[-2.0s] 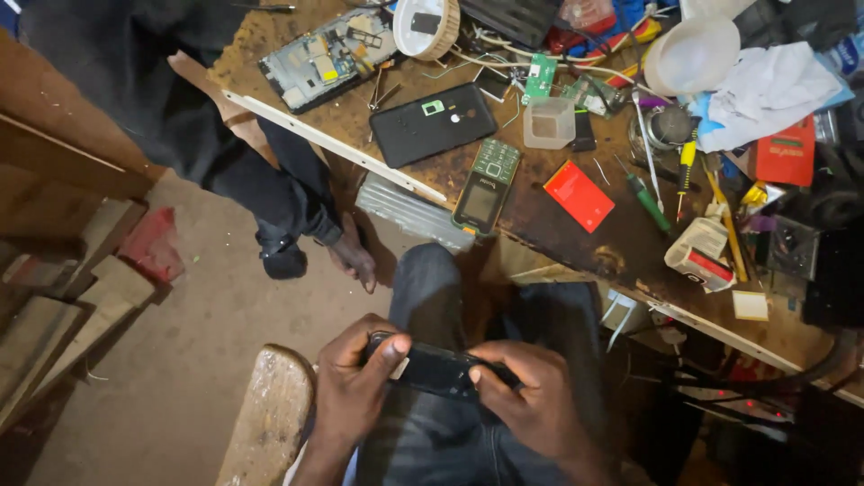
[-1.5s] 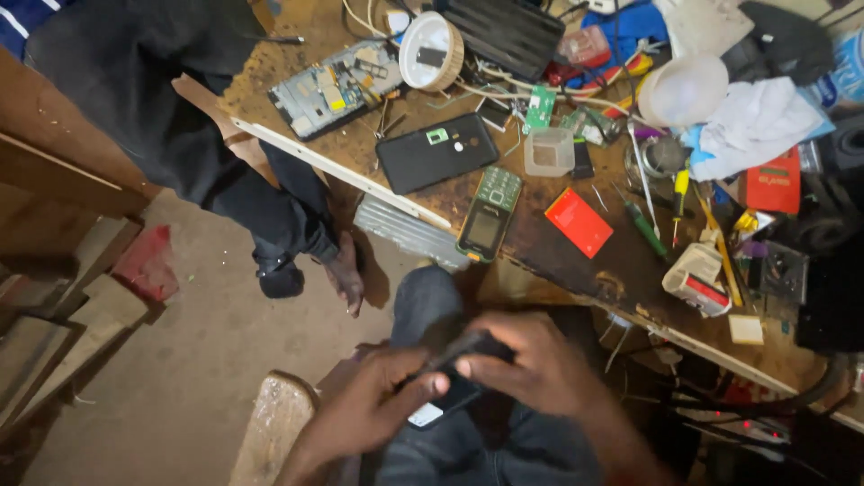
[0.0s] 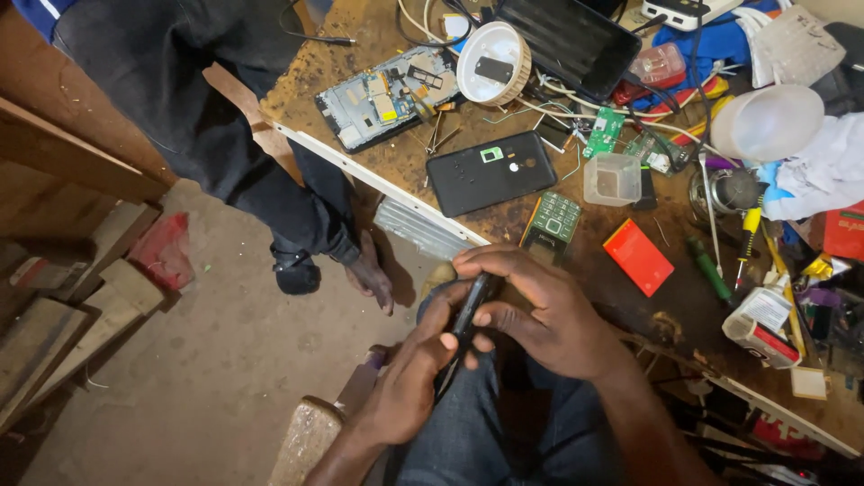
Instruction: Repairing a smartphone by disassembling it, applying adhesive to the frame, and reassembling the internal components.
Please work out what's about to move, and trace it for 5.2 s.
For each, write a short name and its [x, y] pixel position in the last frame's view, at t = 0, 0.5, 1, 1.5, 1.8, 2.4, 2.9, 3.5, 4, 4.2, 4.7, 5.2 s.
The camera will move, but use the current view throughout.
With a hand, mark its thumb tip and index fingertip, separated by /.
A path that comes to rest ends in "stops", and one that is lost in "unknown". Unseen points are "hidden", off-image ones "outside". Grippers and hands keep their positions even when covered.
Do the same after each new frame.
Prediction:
black smartphone with white label: [462, 333] [455, 351] [457, 350] [482, 346] [495, 347] [465, 351] [465, 347] [472, 350] [468, 348] [467, 347] [476, 356] [477, 358]
left hand: [450, 328]/[475, 281] [440, 337]/[475, 283] [443, 338]/[476, 290] [469, 350]/[495, 317] [478, 357]/[497, 319] [448, 353]/[475, 304] [447, 351]/[460, 297] [454, 356]/[470, 303] [462, 375]/[469, 308] [461, 380]/[470, 311] [469, 371]/[478, 315] [469, 373]/[472, 315]
right hand: [476, 311]/[461, 265] [463, 345]/[461, 250] [462, 351]/[455, 266] [484, 342]/[494, 278] [495, 361]/[498, 286] [505, 361]/[503, 357] [458, 381]/[470, 387] [463, 384]/[483, 389] [466, 381]/[475, 385] [464, 382]/[475, 388] [472, 386]/[483, 393] [475, 397]/[485, 384]

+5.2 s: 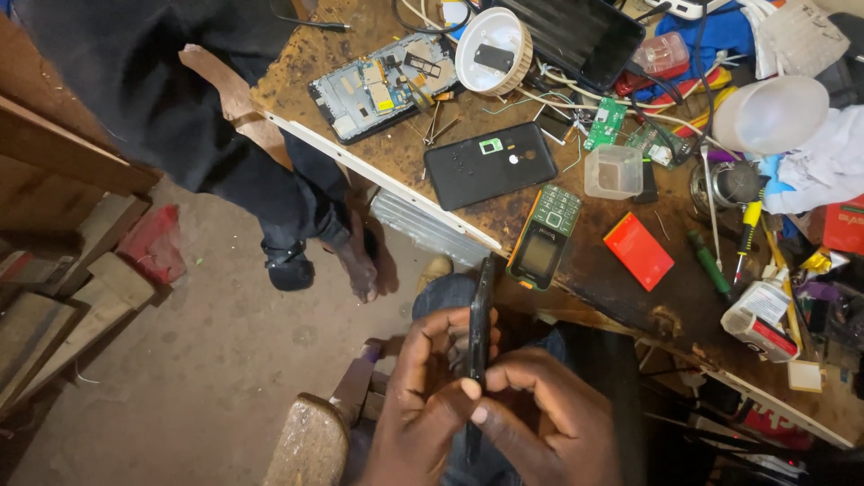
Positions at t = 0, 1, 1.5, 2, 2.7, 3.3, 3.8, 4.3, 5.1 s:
black smartphone with white label: [478, 358] [499, 360] [490, 360] [525, 363] [509, 371] [511, 378] [451, 332] [434, 324] [449, 344]
left hand: [471, 374]/[473, 314] [491, 388]/[496, 330] [480, 380]/[493, 328] [508, 382]/[522, 330] [497, 395]/[497, 350] [515, 404]/[515, 352] [417, 301]/[490, 307] [360, 303]/[459, 273] [371, 311]/[486, 298]
right hand: [476, 398]/[487, 384] [516, 382]/[510, 369] [510, 368]/[505, 362] [562, 333]/[521, 329] [538, 358]/[504, 352] [536, 370]/[510, 356] [559, 166]/[545, 166] [512, 147]/[521, 148] [514, 279]/[497, 278]

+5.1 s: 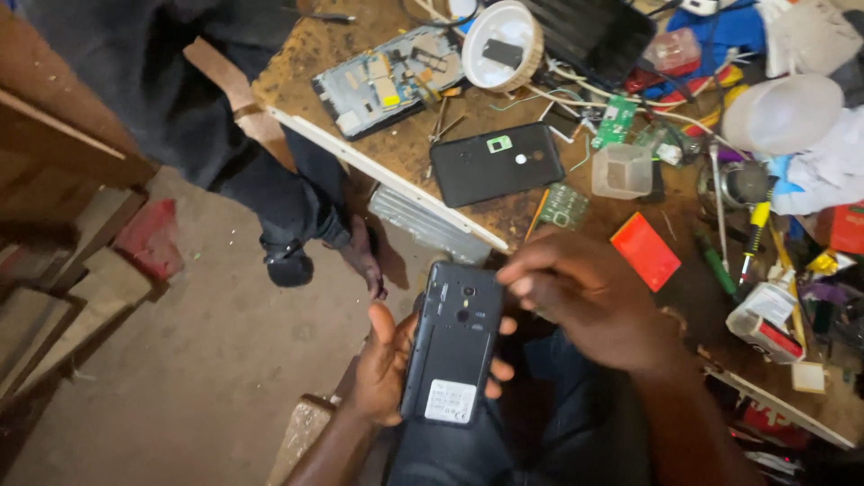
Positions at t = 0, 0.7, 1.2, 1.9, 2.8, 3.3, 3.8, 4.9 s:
black smartphone with white label: [455, 344] [462, 376] [461, 382] [461, 381] [472, 372] [467, 386] [463, 390] [475, 399]
left hand: [376, 310]/[492, 297] [418, 317]/[507, 360] [413, 309]/[515, 376] [422, 317]/[506, 351] [490, 393]/[506, 310] [494, 395]/[512, 361] [491, 396]/[503, 370] [486, 382]/[510, 380]
right hand: [523, 279]/[505, 278] [481, 326]/[454, 326] [487, 345]/[447, 333] [477, 337]/[457, 331] [502, 333]/[493, 331] [488, 342]/[484, 341] [492, 356]/[476, 347] [497, 346]/[478, 326]

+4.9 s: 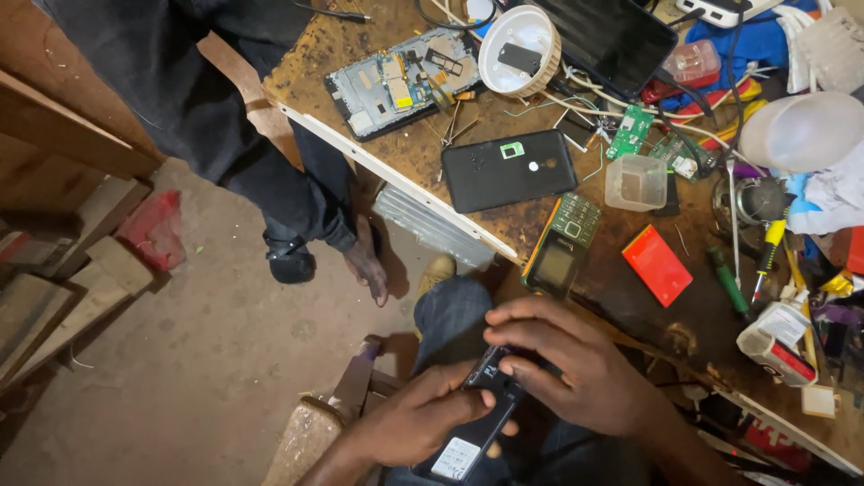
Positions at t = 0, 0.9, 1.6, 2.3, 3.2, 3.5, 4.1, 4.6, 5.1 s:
black smartphone with white label: [482, 412] [482, 417] [482, 416] [479, 415] [456, 346] [456, 351] [461, 392] [463, 395] [463, 402]
small green SIM card: [512, 150] [512, 150] [512, 150] [512, 150] [526, 139] [545, 209] [470, 328] [478, 329] [486, 330]
left hand: [494, 395]/[518, 394] [494, 391]/[513, 410] [494, 392]/[494, 413] [477, 400]/[497, 388] [439, 339]/[480, 314] [425, 337]/[484, 306] [447, 375]/[490, 348] [446, 390]/[501, 359] [446, 396]/[504, 367]
right hand: [507, 359]/[488, 337] [516, 371]/[491, 379] [516, 384]/[492, 376] [511, 383]/[496, 373] [531, 133]/[543, 139] [560, 177]/[554, 195] [479, 322]/[453, 317] [517, 293]/[490, 288] [517, 329]/[463, 308]

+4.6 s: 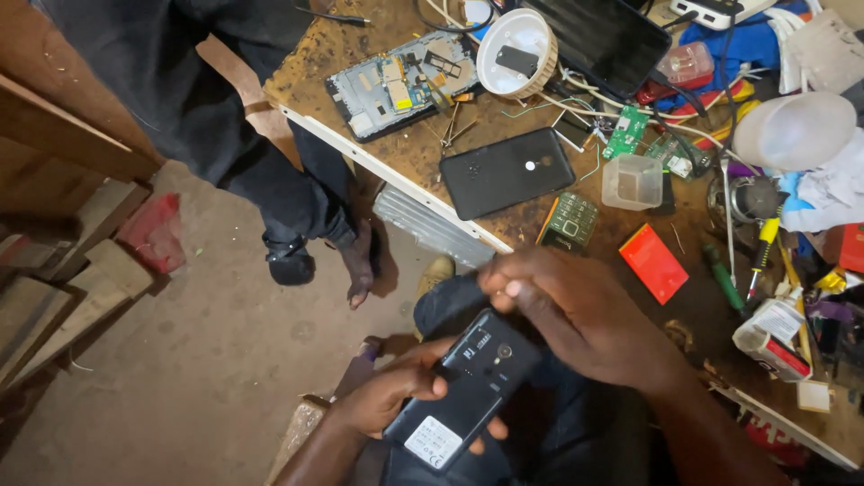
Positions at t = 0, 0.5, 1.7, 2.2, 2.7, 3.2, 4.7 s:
black smartphone with white label: [463, 392] [463, 398] [463, 402] [459, 394] [462, 397] [468, 370] [442, 257]
small green SIM card: [478, 325] [487, 325] [482, 348] [482, 339] [483, 330] [483, 322] [410, 206]
green-handled screwdriver: [722, 277] [722, 277] [722, 277] [722, 277] [722, 277] [722, 277] [571, 171]
left hand: [447, 386]/[501, 356] [447, 392]/[503, 364] [454, 389]/[501, 367] [458, 394]/[498, 347] [464, 397]/[498, 350] [455, 374]/[486, 326] [389, 210]/[480, 219]
right hand: [517, 289]/[489, 285] [516, 325]/[463, 304] [489, 339]/[480, 337] [495, 357]/[480, 343] [501, 347]/[479, 335] [619, 349]/[598, 332] [591, 162]/[610, 155]

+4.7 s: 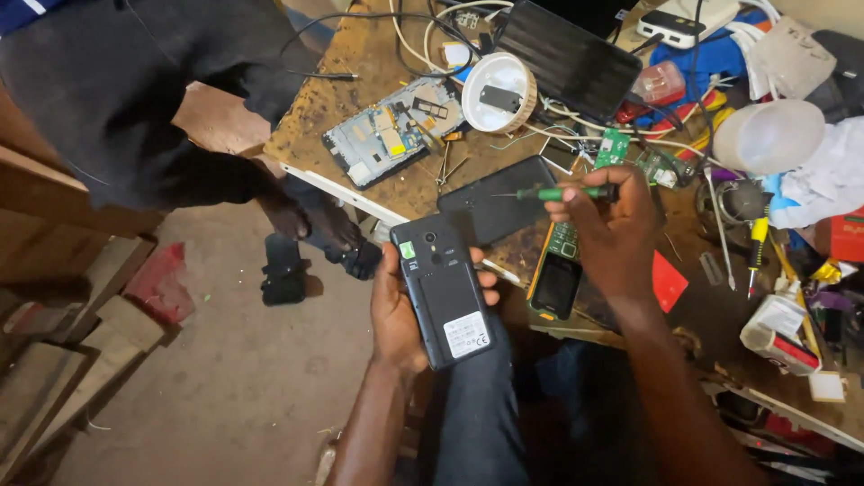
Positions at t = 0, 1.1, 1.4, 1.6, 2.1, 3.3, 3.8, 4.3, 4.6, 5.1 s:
black smartphone with white label: [443, 290] [473, 320] [472, 321] [474, 323] [473, 322] [480, 340] [481, 342] [485, 350] [483, 340] [478, 334]
small green SIM card: [408, 250] [448, 277] [448, 277] [449, 278] [454, 279] [469, 294] [469, 295] [474, 303] [467, 292] [452, 285]
green-handled screwdriver: [556, 194] [523, 263] [525, 266] [526, 266] [533, 277] [540, 290] [531, 290] [524, 300] [547, 263] [540, 226]
left hand: [388, 251]/[476, 250] [430, 272]/[483, 234] [432, 271]/[486, 234] [433, 271]/[487, 234] [438, 263]/[491, 237] [456, 275]/[504, 267] [458, 278]/[501, 265] [465, 284]/[507, 275] [452, 277]/[497, 264] [442, 274]/[483, 249]
right hand: [573, 187]/[591, 178] [547, 267]/[567, 250] [549, 267]/[571, 252] [551, 269]/[571, 254] [555, 282]/[576, 274] [521, 291]/[541, 278] [513, 309]/[522, 272] [504, 316]/[517, 285] [533, 274]/[550, 253] [535, 229]/[557, 218]

